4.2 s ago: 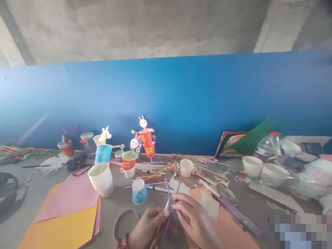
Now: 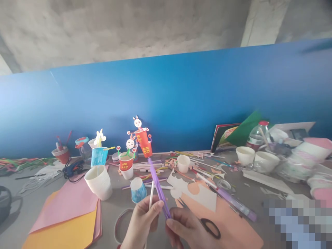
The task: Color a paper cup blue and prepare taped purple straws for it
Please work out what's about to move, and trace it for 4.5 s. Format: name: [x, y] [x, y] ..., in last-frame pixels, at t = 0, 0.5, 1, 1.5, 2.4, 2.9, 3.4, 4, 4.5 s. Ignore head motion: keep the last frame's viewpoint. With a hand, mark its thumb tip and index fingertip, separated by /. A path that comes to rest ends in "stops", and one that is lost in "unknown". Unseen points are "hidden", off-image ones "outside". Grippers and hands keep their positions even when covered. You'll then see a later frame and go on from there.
purple straws: [159, 189] [158, 190] [158, 190] [155, 193] [154, 191] [145, 192] [151, 193] [149, 191] [148, 190]
white straw: [150, 203] [152, 203] [152, 206] [148, 207] [147, 213] [142, 216] [147, 216] [148, 216] [146, 212]
black-handled scissors: [202, 221] [202, 221] [202, 221] [195, 227] [210, 221] [199, 216] [186, 209] [179, 203] [180, 201]
left hand: [162, 200]/[165, 203] [164, 197]/[164, 205] [164, 199]/[165, 205] [159, 197]/[162, 204] [157, 198]/[159, 205] [151, 202]/[156, 202] [158, 201]/[159, 205] [157, 199]/[163, 203] [156, 197]/[162, 200]
right hand: [167, 219]/[170, 233] [168, 209]/[165, 226] [167, 211]/[165, 227] [180, 197]/[187, 211] [217, 234]/[218, 236] unknown

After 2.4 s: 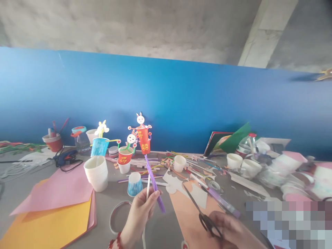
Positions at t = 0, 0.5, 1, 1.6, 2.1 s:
purple straws: [154, 184] [146, 184] [152, 185] [151, 184] [150, 183]
black-handled scissors: [202, 215] [195, 209] [186, 201] [179, 196] [180, 193]
left hand: [159, 190]/[157, 198] [154, 193]/[155, 195] [161, 192]/[159, 198] [160, 190]/[162, 196] [160, 188]/[162, 193]

